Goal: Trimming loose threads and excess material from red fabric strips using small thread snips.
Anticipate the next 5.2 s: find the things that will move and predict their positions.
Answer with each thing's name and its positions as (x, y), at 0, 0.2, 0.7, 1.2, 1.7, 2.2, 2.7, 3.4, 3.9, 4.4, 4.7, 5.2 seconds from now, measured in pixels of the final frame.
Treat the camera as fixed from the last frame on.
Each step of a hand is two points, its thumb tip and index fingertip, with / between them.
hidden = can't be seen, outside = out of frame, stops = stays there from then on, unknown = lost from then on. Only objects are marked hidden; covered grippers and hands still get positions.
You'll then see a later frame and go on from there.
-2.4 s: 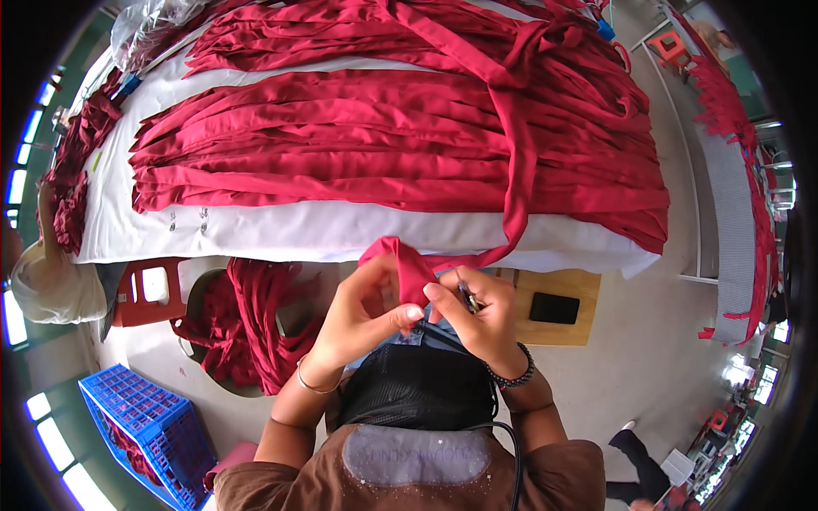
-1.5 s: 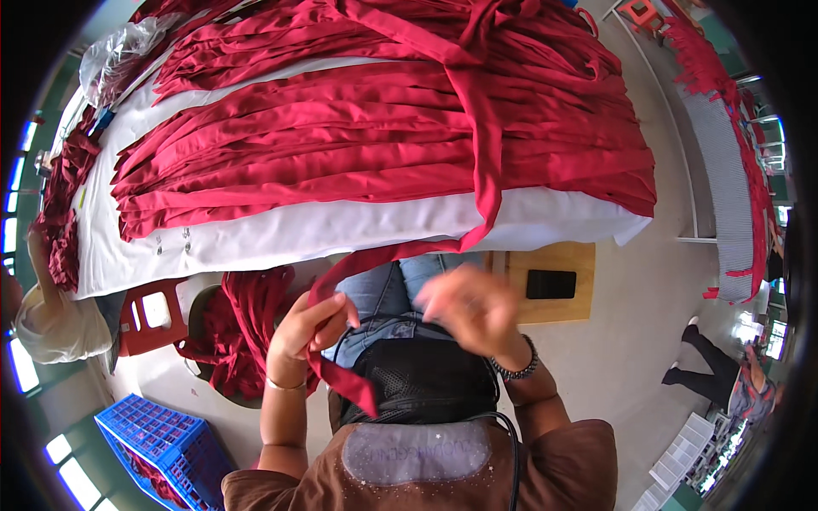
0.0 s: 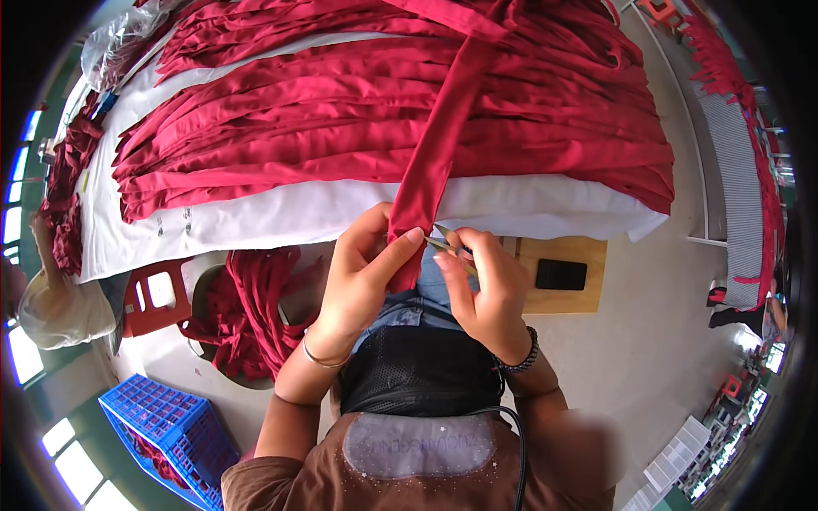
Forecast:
small thread snips: (456, 250) (459, 244) (461, 247) (462, 252) (467, 257) (460, 261) (464, 258) (475, 242) (469, 242) (472, 245) (469, 246) (468, 251)
left hand: (416, 231)/(420, 226) (416, 235)/(420, 224) (421, 234)/(423, 229) (421, 235)/(423, 230) (410, 219)/(424, 212) (416, 230)/(433, 228) (415, 233)/(432, 226) (419, 236)/(430, 233) (420, 237)/(423, 238) (427, 240)/(431, 236) stops
right hand: (434, 258)/(457, 237) (443, 251)/(461, 243) (448, 250)/(465, 244) (447, 249)/(463, 242) (440, 253)/(461, 242) (438, 251)/(456, 247) (435, 258)/(453, 251) (454, 231)/(463, 230) (452, 235)/(463, 236) (447, 241)/(459, 233) stops

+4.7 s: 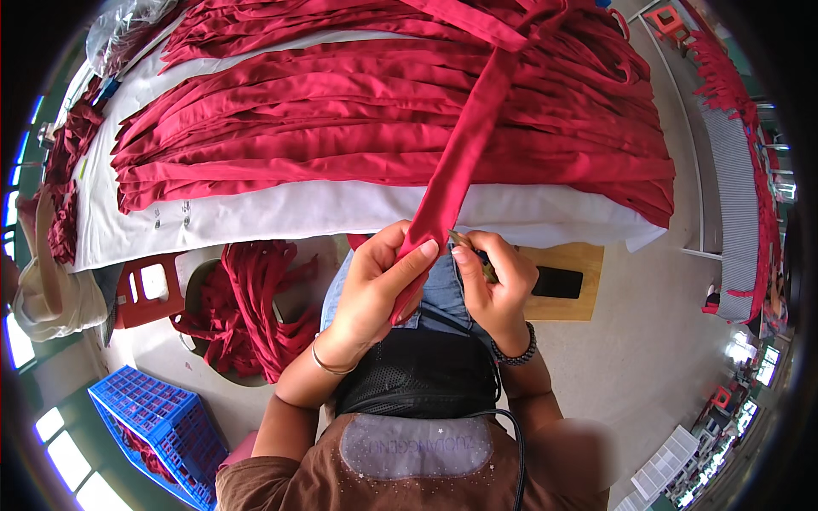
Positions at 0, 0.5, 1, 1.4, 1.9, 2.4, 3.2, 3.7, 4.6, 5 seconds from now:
long red fabric strip: (432, 224) (430, 222) (430, 222) (426, 227) (412, 216) (428, 190) (435, 211) (432, 218) (437, 225) (437, 225)
small thread snips: (474, 253) (473, 258) (471, 259) (488, 245) (459, 252) (456, 235) (522, 248) (500, 267) (472, 266) (468, 265)
left hand: (427, 242)/(439, 243) (424, 243)/(435, 247) (422, 244)/(435, 247) (426, 248)/(429, 252) (411, 246)/(412, 233) (419, 213)/(424, 206) (431, 237)/(436, 237) (424, 234)/(433, 240) (428, 236)/(440, 250) (428, 239)/(441, 249)
right hand: (451, 247)/(466, 241) (452, 249)/(464, 244) (451, 254)/(462, 250) (479, 249)/(475, 244) (436, 248)/(435, 238) (441, 237)/(451, 226) (505, 233)/(502, 240) (470, 267)/(489, 243) (452, 264)/(469, 259) (444, 269)/(466, 258)

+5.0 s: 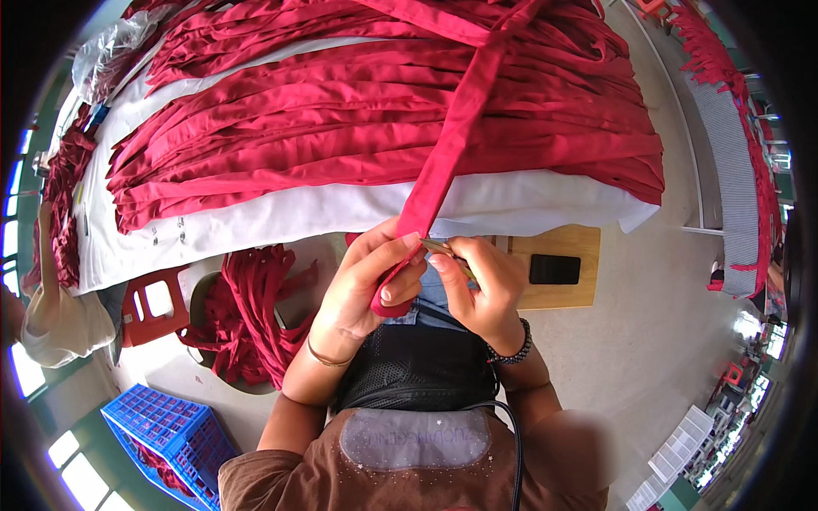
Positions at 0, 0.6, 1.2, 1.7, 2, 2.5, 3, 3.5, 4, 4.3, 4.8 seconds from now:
small thread snips: (451, 257) (458, 255) (456, 257) (450, 260) (450, 261) (453, 263) (448, 266) (449, 265) (471, 246) (463, 280) (432, 293)
left hand: (408, 234)/(421, 243) (412, 242)/(416, 233) (412, 239)/(416, 236) (400, 234)/(417, 261) (408, 236)/(417, 268) (407, 233)/(419, 259) (407, 233)/(417, 246) (406, 232)/(421, 251) (412, 236)/(423, 258) (406, 229)/(423, 246) (408, 235)/(423, 248)
right hand: (427, 262)/(449, 250) (437, 258)/(458, 249) (437, 260)/(457, 255) (433, 258)/(450, 248) (431, 259)/(448, 252) (434, 261)/(451, 256) (431, 267)/(448, 259) (431, 267)/(447, 259) (466, 246)/(457, 246) (439, 293)/(449, 276) (418, 304)/(444, 291)

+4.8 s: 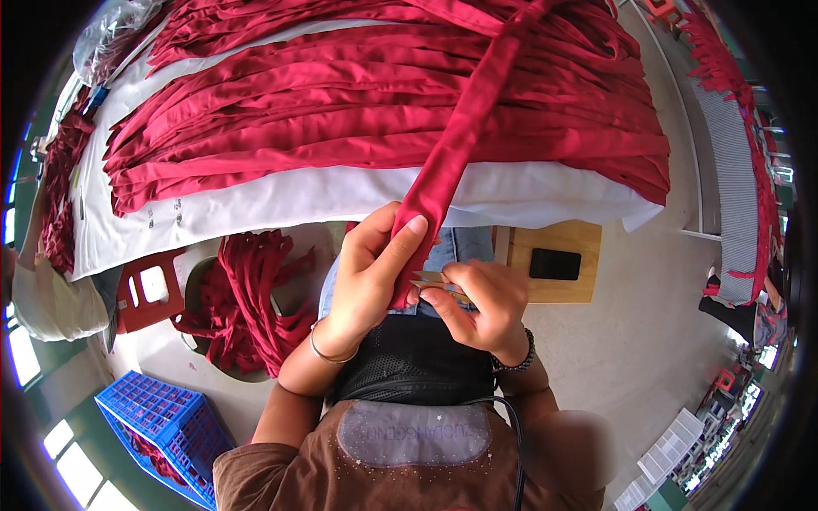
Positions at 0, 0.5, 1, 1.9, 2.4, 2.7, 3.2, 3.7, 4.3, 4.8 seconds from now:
long red fabric strip: (422, 210) (426, 215) (431, 220) (471, 217) (469, 225) (489, 216) (440, 190) (429, 193) (474, 208) (455, 209)
small thread snips: (437, 282) (438, 289) (501, 239) (502, 252) (535, 206) (563, 197) (439, 281) (470, 250) (527, 198) (502, 254)
right hand: (422, 293)/(450, 280) (423, 292)/(448, 284) (491, 251)/(487, 247) (446, 259)/(463, 254) (504, 200)/(491, 192) (520, 182)/(519, 178) (401, 299)/(408, 288) (441, 248)/(438, 243) (488, 191)/(484, 184) (468, 235)/(456, 233)

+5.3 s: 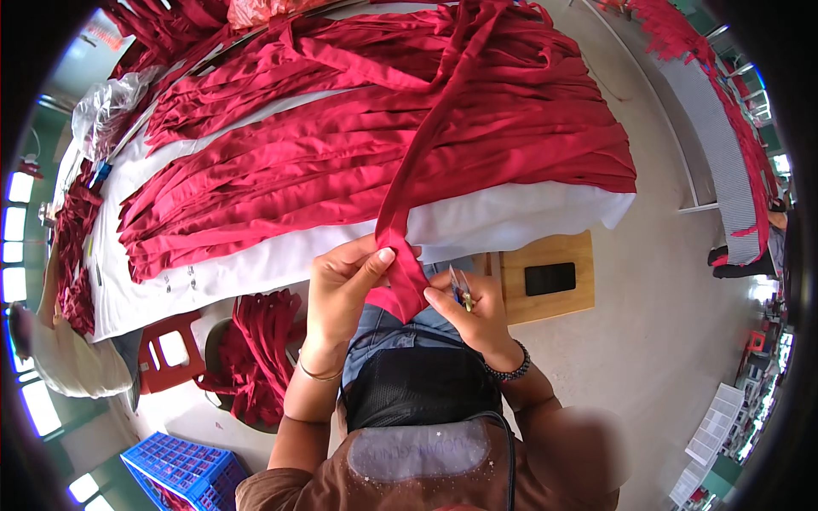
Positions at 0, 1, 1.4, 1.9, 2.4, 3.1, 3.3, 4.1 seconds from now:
long red fabric strip: (394, 249) (426, 256) (426, 249) (434, 251) (425, 255) (411, 254) (403, 247) (434, 267)
small thread snips: (461, 290) (483, 233) (469, 265) (466, 274) (466, 268) (443, 301) (442, 309) (495, 236)
left hand: (388, 252)/(399, 235) (394, 306)/(400, 288) (414, 268)/(411, 253) (424, 276)/(415, 257) (400, 266)/(399, 259) (401, 256)/(406, 242) (396, 248)/(394, 243) (398, 310)/(400, 314)
right hand: (430, 292)/(427, 294) (448, 232)/(444, 230) (423, 272)/(432, 264) (439, 274)/(433, 274) (431, 275)/(428, 275) (405, 304)/(415, 303) (410, 313)/(414, 307) (458, 233)/(455, 235)

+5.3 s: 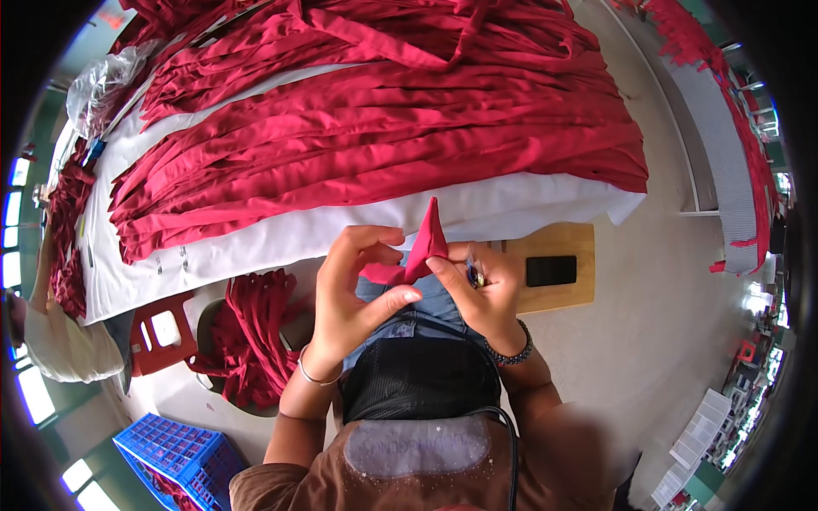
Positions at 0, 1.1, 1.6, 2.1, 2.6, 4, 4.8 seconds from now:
long red fabric strip: (423, 252) (415, 259) (420, 251) (402, 270) (414, 268) (419, 267) (412, 270)
left hand: (423, 293)/(394, 238) (408, 270)/(415, 267) (418, 267)/(421, 258) (415, 269)/(413, 253) (388, 256)/(402, 229) (419, 265)/(426, 258) (409, 257)/(420, 244)
right hand: (433, 261)/(436, 255) (428, 264)/(436, 259) (429, 273)/(440, 259) (430, 278)/(440, 273) (430, 280)/(445, 277) (427, 277)/(446, 278) (412, 290)/(435, 291)

